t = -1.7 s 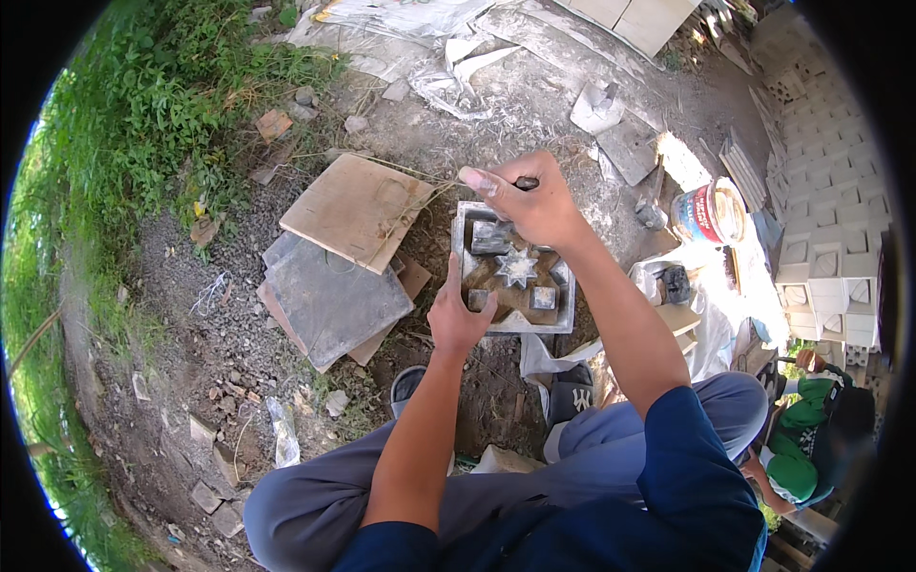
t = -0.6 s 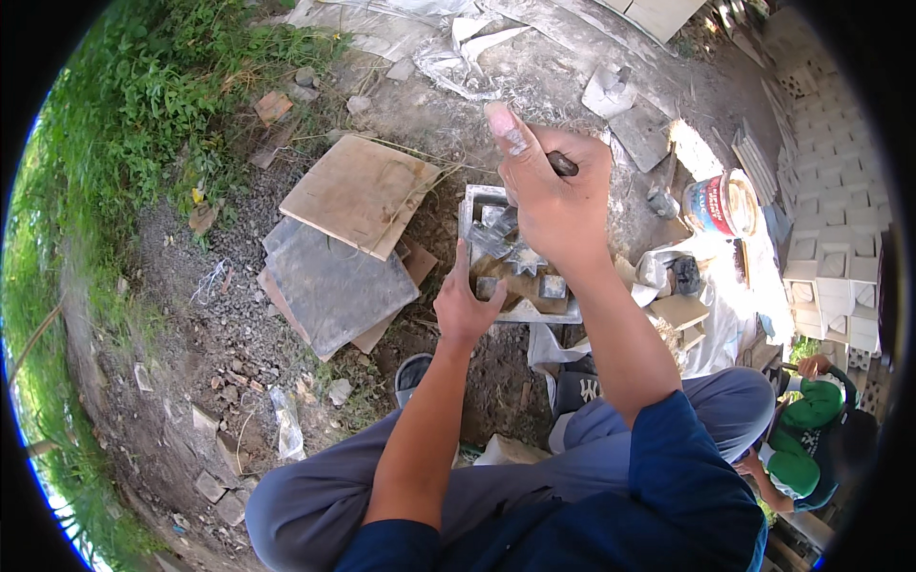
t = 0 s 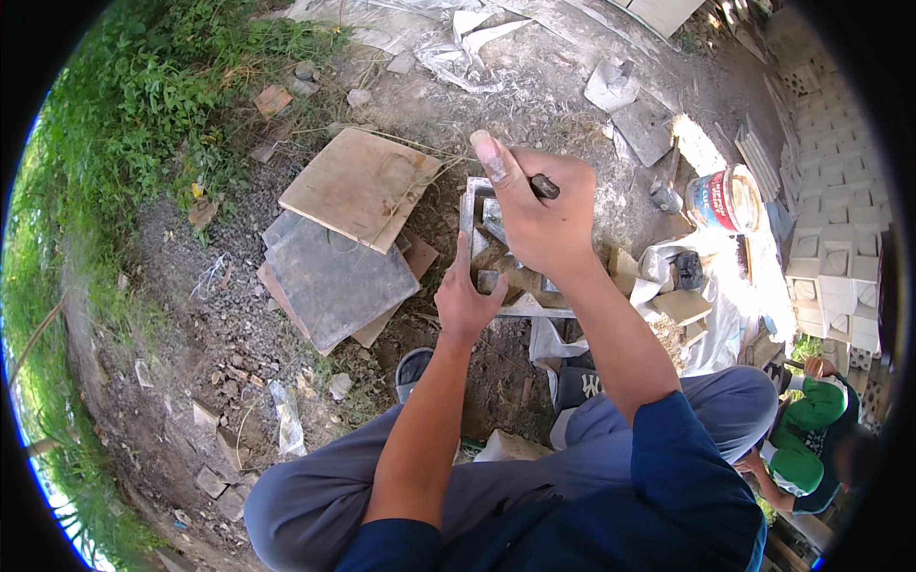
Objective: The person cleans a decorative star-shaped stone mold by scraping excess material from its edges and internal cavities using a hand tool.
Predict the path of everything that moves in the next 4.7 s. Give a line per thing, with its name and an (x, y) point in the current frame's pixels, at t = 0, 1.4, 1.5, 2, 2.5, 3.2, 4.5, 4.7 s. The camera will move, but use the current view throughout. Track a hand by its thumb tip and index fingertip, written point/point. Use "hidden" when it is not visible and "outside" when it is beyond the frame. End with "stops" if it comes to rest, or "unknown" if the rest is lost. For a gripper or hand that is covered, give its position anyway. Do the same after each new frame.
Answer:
T-shaped flat metal hand tool: (515, 207) (513, 203) (521, 219) (499, 224) (509, 215) (520, 220) (534, 268) (522, 254)
right hand: (479, 146)/(511, 198) (490, 131)/(512, 183) (498, 142)/(520, 195) (452, 167)/(493, 210) (471, 140)/(500, 189) (532, 166)/(521, 194) (571, 246)/(559, 261) (553, 249)/(552, 252)

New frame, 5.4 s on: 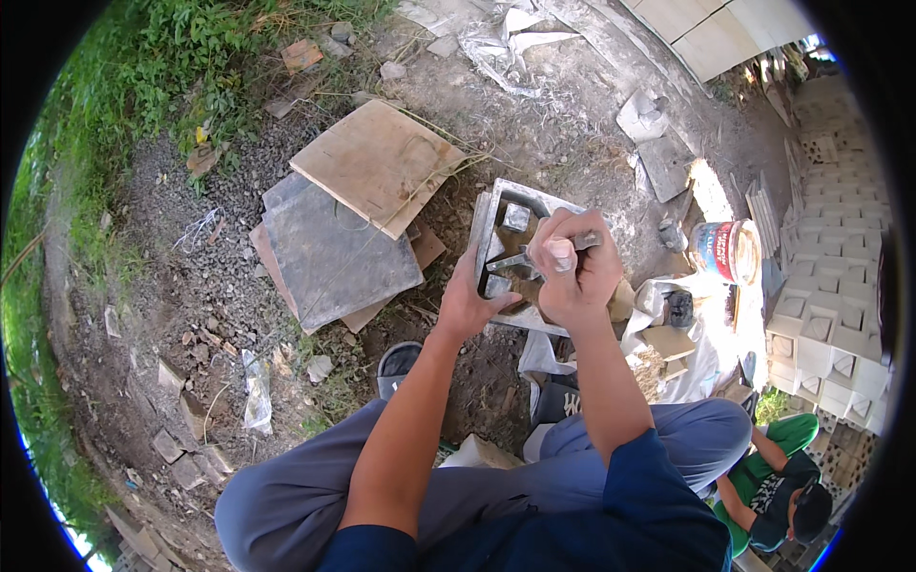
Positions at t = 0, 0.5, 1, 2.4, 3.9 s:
T-shaped flat metal hand tool: (538, 253) (539, 254) (549, 254) (549, 286) (552, 288)
right hand: (549, 249)/(555, 248) (570, 238)/(572, 238) (586, 238)/(590, 251) (567, 267)/(579, 273) (556, 276)/(564, 290)

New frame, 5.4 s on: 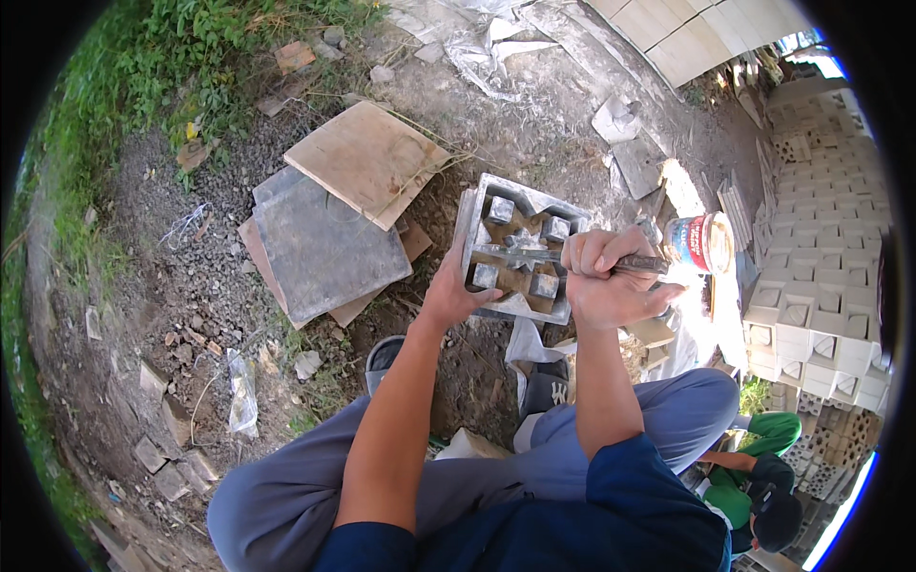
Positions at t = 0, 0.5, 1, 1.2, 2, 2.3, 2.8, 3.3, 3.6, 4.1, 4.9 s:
T-shaped flat metal hand tool: (558, 257) (538, 243) (554, 248) (554, 261) (528, 265) (520, 266) (532, 268) (620, 274) (588, 280) (522, 259) (518, 263)
left hand: (500, 292)/(470, 230) (499, 294)/(464, 237) (497, 297)/(462, 239) (494, 305)/(462, 242) (462, 302)/(457, 265) (462, 301)/(458, 265) (460, 296)/(459, 261) (439, 270)/(458, 216) (518, 288)/(527, 244) (534, 218)/(525, 260) (530, 228)/(515, 271)
right hand: (682, 283)/(610, 268) (633, 232)/(571, 249) (638, 258)/(591, 291) (632, 270)/(593, 300) (490, 245)/(508, 273) (469, 229)/(493, 263) (520, 227)/(527, 233) (643, 211)/(633, 267) (592, 244)/(583, 231) (687, 234)/(676, 223) (789, 219)/(758, 222)

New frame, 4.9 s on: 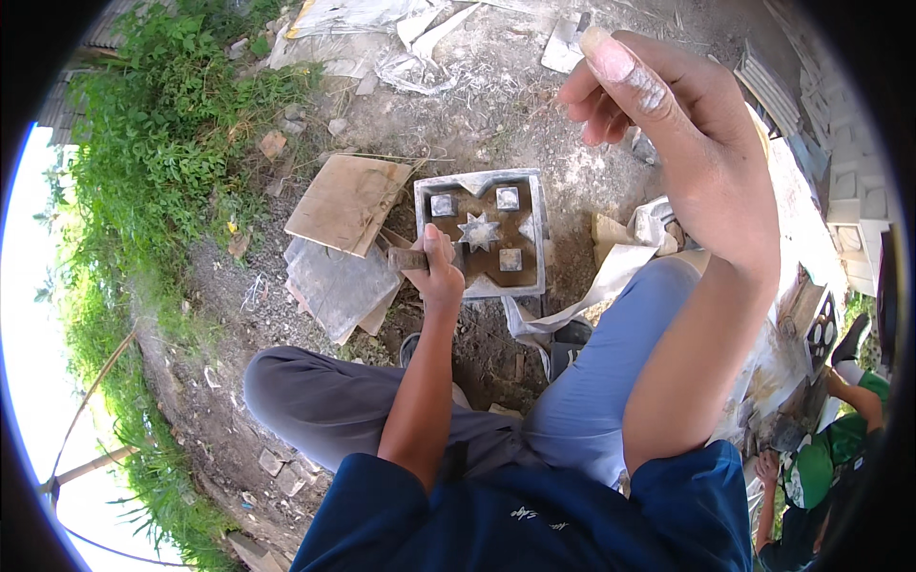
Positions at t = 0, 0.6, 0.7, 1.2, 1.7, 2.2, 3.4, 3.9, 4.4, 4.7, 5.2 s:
T-shaped flat metal hand tool: (426, 260) (427, 268) (426, 264) (424, 271) (443, 263) (446, 269) (447, 268) (454, 244) (425, 243) (474, 262) (469, 269)
left hand: (423, 227)/(433, 266) (422, 230)/(435, 266) (421, 230)/(433, 267) (411, 246)/(426, 281) (445, 237)/(448, 275) (453, 242)/(450, 278) (380, 279)/(445, 275) (396, 244)/(460, 263) (431, 235)/(428, 222) (444, 234)/(425, 228) (445, 240)/(433, 251)
right hand: (589, 61)/(572, 104) (471, 223)/(497, 213) (511, 208)/(528, 191) (514, 188)/(527, 175) (531, 205)/(540, 183) (538, 214)/(548, 187) (538, 216)/(544, 189) (482, 228)/(473, 187) (406, 246)/(397, 250) (470, 234)/(472, 262) (512, 282)/(532, 317)

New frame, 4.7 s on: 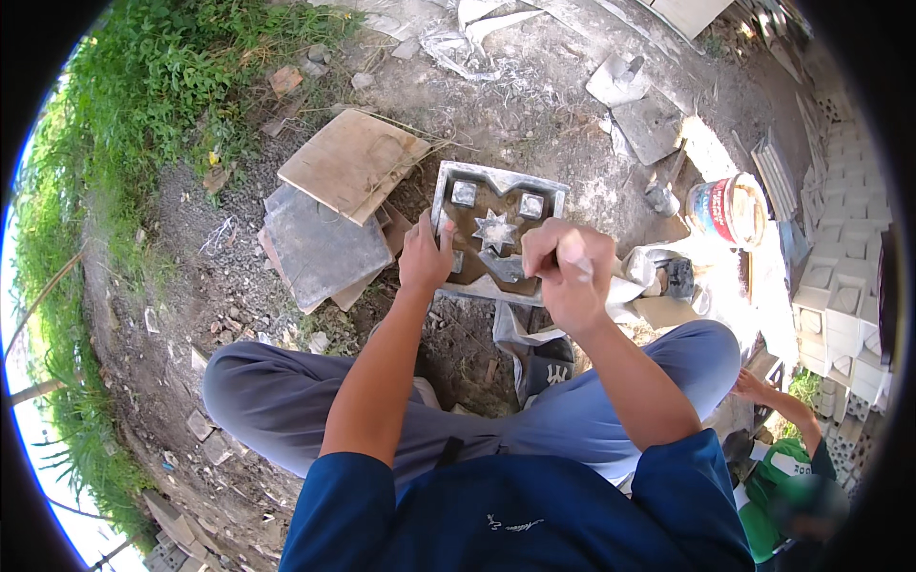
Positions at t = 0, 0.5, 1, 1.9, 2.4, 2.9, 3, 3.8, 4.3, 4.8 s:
T-shaped flat metal hand tool: (532, 267) (514, 272) (507, 278) (509, 292) (532, 297) (546, 302) (546, 300) (553, 268) (588, 230) (580, 202)
left hand: (448, 223)/(426, 211) (449, 229)/(430, 237) stops
right hand: (549, 240)/(520, 266) (580, 300)/(569, 335) (542, 332)/(534, 358) (525, 372)/(524, 381) (521, 394)/(541, 383) (538, 384)/(556, 377) (539, 379)/(554, 374) (663, 270)/(614, 320) (712, 199)/(667, 233) (662, 165)/(633, 199)

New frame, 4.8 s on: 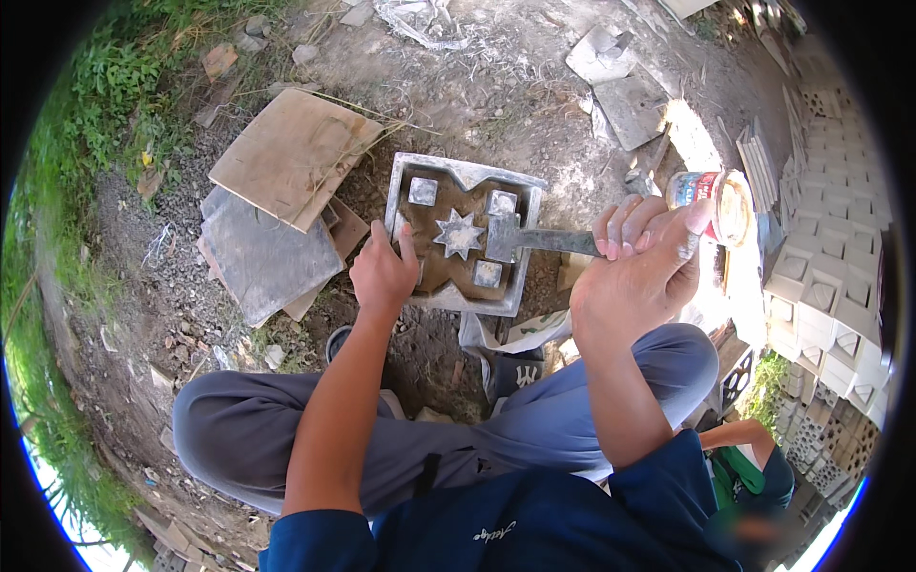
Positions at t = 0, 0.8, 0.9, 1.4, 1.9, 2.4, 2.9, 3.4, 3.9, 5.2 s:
T-shaped flat metal hand tool: (580, 242) (552, 231) (555, 247) (553, 244) (559, 241) (551, 236) (547, 241) (559, 246) (560, 243) (547, 227)
right hand: (689, 212)/(645, 244) (620, 207)/(596, 240) (590, 225)/(584, 259) (550, 217)/(575, 212) (585, 213)/(588, 258) (563, 209)/(571, 237) (566, 204)/(563, 242) (583, 206)/(578, 247) (589, 276)/(584, 259) (569, 208)/(560, 235)

